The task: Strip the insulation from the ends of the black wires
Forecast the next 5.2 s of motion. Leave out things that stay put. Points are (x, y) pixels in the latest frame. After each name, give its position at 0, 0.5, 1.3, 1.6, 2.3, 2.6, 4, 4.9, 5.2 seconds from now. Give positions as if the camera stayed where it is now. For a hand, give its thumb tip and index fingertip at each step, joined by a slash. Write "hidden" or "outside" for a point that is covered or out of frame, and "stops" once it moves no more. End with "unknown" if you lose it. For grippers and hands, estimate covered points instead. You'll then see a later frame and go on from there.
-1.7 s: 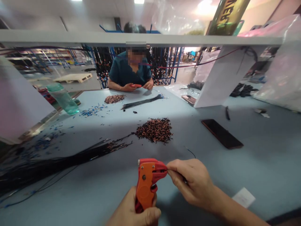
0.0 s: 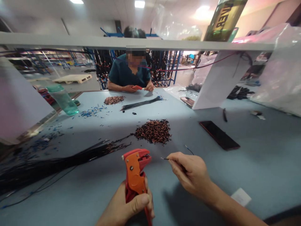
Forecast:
red and orange wire stripper: (136, 180) (126, 173) (128, 191) (154, 198) (155, 200) (155, 200) (150, 196) (142, 177) (141, 187)
thin black wire: (182, 167) (178, 167) (171, 172) (185, 164) (184, 167) (183, 167) (180, 169) (173, 167) (173, 165)
left hand: (150, 195)/(149, 193) (142, 180)/(141, 176) (141, 187)/(141, 180) (147, 190)/(150, 183) (142, 187)/(148, 179) (143, 186)/(147, 180) (143, 183)/(141, 197) (135, 174)/(136, 170) (141, 185)/(143, 183)
right hand: (173, 160)/(167, 165) (167, 164)/(167, 172) (158, 173)/(161, 180) (157, 183)/(161, 183) (156, 188)/(160, 194) (155, 190)/(159, 193) (148, 196)/(155, 201) (159, 167)/(158, 172) (160, 164)/(160, 167)

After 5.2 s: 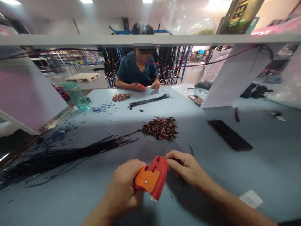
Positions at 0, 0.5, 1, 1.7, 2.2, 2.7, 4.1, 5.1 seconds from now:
red and orange wire stripper: (147, 180) (128, 161) (110, 150) (103, 152) (93, 152) (98, 150) (136, 154) (153, 162)
thin black wire: (178, 161) (176, 163) (176, 165) (174, 161) (144, 154) (178, 165) (188, 164) (170, 149)
left hand: (147, 178)/(148, 177) (130, 170)/(143, 176) (114, 157)/(124, 153) (111, 151)/(113, 146) (104, 149)/(103, 145) (108, 149)/(108, 144) (144, 165)/(151, 163) (144, 176)/(146, 159)
right hand: (165, 160)/(165, 163) (167, 164)/(163, 165) (168, 165)/(165, 169) (169, 161)/(169, 166) (141, 152)/(143, 148) (173, 165)/(173, 169) (179, 162)/(182, 169) (164, 143)/(167, 145)

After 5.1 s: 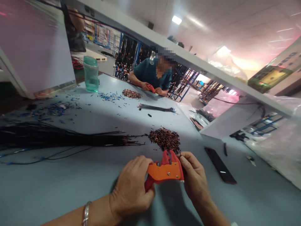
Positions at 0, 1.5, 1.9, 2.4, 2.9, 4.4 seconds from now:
red and orange wire stripper: (161, 173) (158, 180) (156, 179) (156, 180) (157, 185) (157, 188)
thin black wire: (182, 164) (179, 170) (182, 169) (179, 170) (183, 176) (182, 180)
left hand: (150, 185)/(154, 167) (155, 201)/(169, 185) (153, 200)/(166, 184) (153, 205)/(167, 187) (156, 213)/(171, 194) (165, 218)/(161, 217)
right hand: (179, 157)/(177, 159) (184, 172)/(178, 170) (187, 172)/(182, 171) (183, 172)/(179, 170) (186, 176)/(183, 178) (186, 179)/(182, 183)

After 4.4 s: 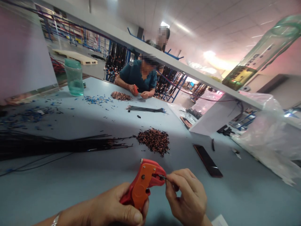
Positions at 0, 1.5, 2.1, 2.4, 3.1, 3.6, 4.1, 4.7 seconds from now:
red and orange wire stripper: (140, 191) (140, 191) (140, 191) (139, 191) (135, 177) (136, 177) (133, 171) (152, 203)
thin black wire: (166, 179) (166, 181) (177, 192) (175, 173) (166, 170) (170, 177) (167, 180) (160, 165)
left hand: (145, 221)/(143, 221) (146, 217)/(137, 220) (150, 219)/(134, 218) (152, 218)/(134, 218) (145, 194)/(135, 199) (144, 202)/(142, 196) (140, 190)/(138, 186) (139, 196)/(145, 189)
right hand: (170, 178)/(165, 183) (170, 179)/(166, 185) (169, 179)/(164, 181) (168, 180)/(163, 180) (169, 172)/(164, 171) (168, 174)/(162, 172) (158, 179)/(157, 185) (153, 187)/(156, 190)

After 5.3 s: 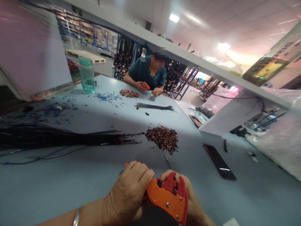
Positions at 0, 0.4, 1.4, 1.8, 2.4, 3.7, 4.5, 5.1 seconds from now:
red and orange wire stripper: (161, 196) (161, 197) (159, 204) (156, 188) (152, 185) (162, 210) (158, 204) (148, 181)
thin black wire: (168, 163) (168, 163) (165, 168) (172, 160) (177, 156) (172, 162) (173, 163) (177, 168)
left hand: (146, 190)/(154, 181) (148, 190)/(154, 183) (147, 194)/(152, 197) (145, 183)/(150, 180) (149, 186)/(155, 176) (148, 200)/(156, 195) (153, 205)/(155, 200) (146, 210)/(164, 187)
right hand: (162, 194)/(164, 191) (161, 192)/(165, 191) (158, 201)/(166, 198) (160, 181)/(165, 188) (168, 164)/(166, 169) (171, 161)/(168, 164) (178, 169)/(176, 170) (179, 175)/(175, 175)

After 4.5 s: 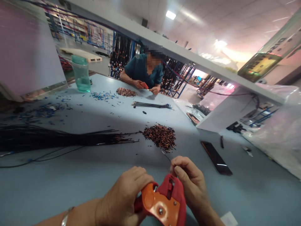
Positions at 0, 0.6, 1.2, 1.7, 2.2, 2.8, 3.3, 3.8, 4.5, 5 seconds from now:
red and orange wire stripper: (155, 202) (145, 180) (146, 183) (147, 182) (145, 181) (146, 183) (146, 183) (145, 184) stops
thin black wire: (170, 161) (173, 166) (177, 172) (179, 174) (169, 167) (171, 170) (171, 171) (171, 173) stops
left hand: (150, 204)/(152, 198) (143, 209)/(161, 185) (141, 216)/(163, 192) (134, 216)/(161, 189) (136, 218)/(159, 184) (150, 211)/(159, 201) (149, 215)/(153, 207) (149, 212)/(147, 213) (154, 208)/(142, 211) (154, 207)/(141, 211)
right hand: (175, 167)/(173, 168) (176, 173)/(172, 173) (173, 170)/(170, 171) (174, 169)/(171, 172) (173, 169)/(168, 171) (176, 173)/(170, 173) stops

